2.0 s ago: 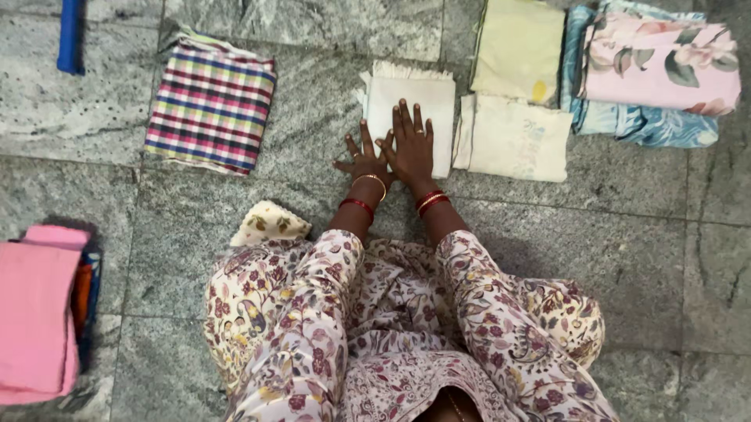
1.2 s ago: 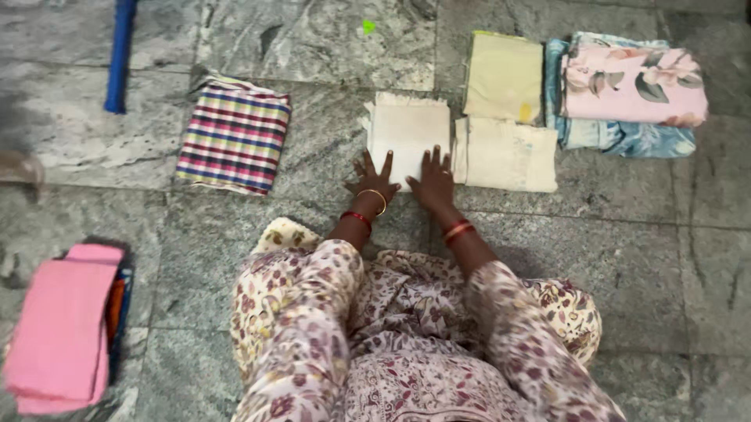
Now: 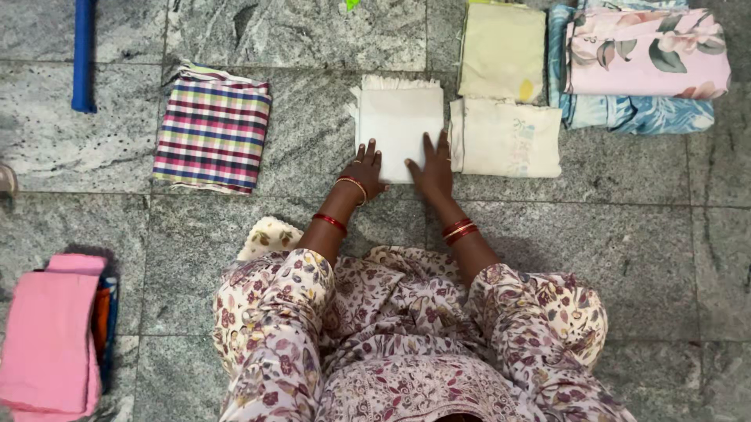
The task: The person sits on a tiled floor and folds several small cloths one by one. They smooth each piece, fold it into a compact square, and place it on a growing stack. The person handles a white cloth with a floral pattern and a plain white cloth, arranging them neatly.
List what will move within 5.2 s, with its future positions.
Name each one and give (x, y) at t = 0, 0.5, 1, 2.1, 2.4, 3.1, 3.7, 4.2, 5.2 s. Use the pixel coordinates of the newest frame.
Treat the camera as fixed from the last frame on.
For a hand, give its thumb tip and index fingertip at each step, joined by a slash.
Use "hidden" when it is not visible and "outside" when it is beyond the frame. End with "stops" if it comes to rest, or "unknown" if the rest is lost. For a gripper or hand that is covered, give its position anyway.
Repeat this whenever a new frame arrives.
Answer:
left hand: (388, 189)/(379, 151) (389, 190)/(378, 149) (388, 192)/(377, 149) (388, 192)/(377, 149) (390, 192)/(378, 149) (390, 192)/(377, 149) (388, 190)/(377, 147) (399, 162)/(390, 134) (354, 119)/(360, 123)
right hand: (406, 161)/(427, 133) (406, 153)/(436, 119) (393, 165)/(419, 129) (392, 162)/(423, 127) (401, 161)/(427, 130) (399, 163)/(425, 132) (399, 164)/(422, 133) (395, 162)/(407, 131) (426, 131)/(423, 125)

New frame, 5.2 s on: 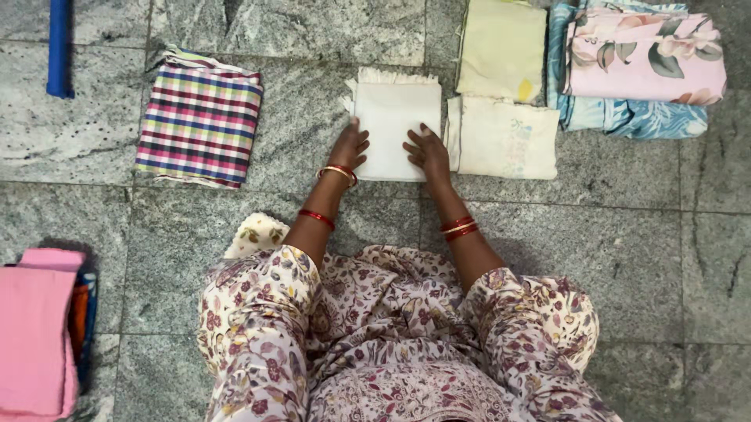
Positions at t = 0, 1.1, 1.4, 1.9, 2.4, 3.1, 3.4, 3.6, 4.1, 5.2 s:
folded white fringed cloth: (397, 125) (397, 125) (395, 123) (399, 124) (400, 123) (358, 118) (364, 124) (364, 119) (370, 103) (393, 103)
left hand: (352, 117)/(358, 120) (388, 162)/(371, 137) (387, 162)/(371, 136) (389, 165)/(373, 137) (389, 163)/(373, 136) (339, 110)/(365, 105) (333, 118)/(359, 100) (327, 118)/(353, 99) (354, 118)/(359, 92) (380, 133)/(380, 95)
right hand: (425, 131)/(422, 125) (412, 146)/(433, 125) (424, 141)/(437, 129) (419, 145)/(429, 141) (419, 145)/(417, 140) (366, 182)/(357, 134) (341, 173)/(348, 115) (355, 121)/(379, 70) (353, 140)/(369, 92) (446, 55)/(426, 51)

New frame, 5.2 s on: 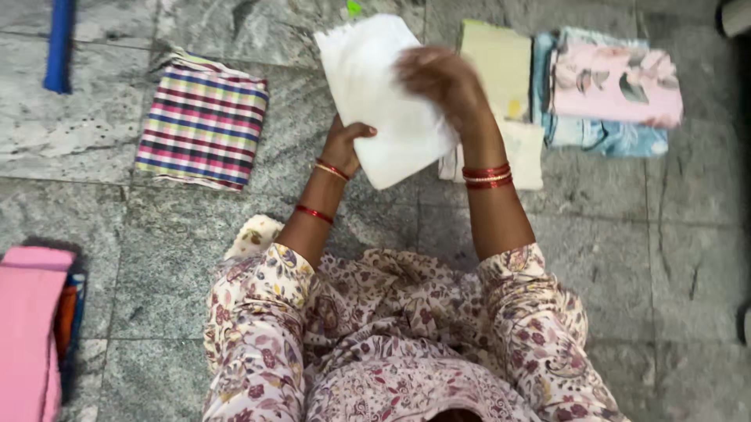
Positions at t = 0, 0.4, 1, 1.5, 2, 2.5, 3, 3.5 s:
folded white fringed cloth: (385, 101) (380, 102) (387, 103) (378, 102) (402, 107) (416, 110) (402, 112) (401, 116)
left hand: (371, 132)/(371, 97) (370, 136)/(369, 100) (373, 135)/(374, 98) (369, 134)/(367, 99) (391, 140)/(398, 111) (366, 114)/(372, 103) (358, 110)/(354, 93) (353, 110)/(344, 92)
right hand: (434, 58)/(415, 56) (420, 53)/(417, 44) (394, 59)/(397, 57) (407, 82)/(440, 54) (395, 116)/(422, 81) (461, 103)/(448, 92) (425, 132)/(434, 111) (430, 127)/(431, 110)

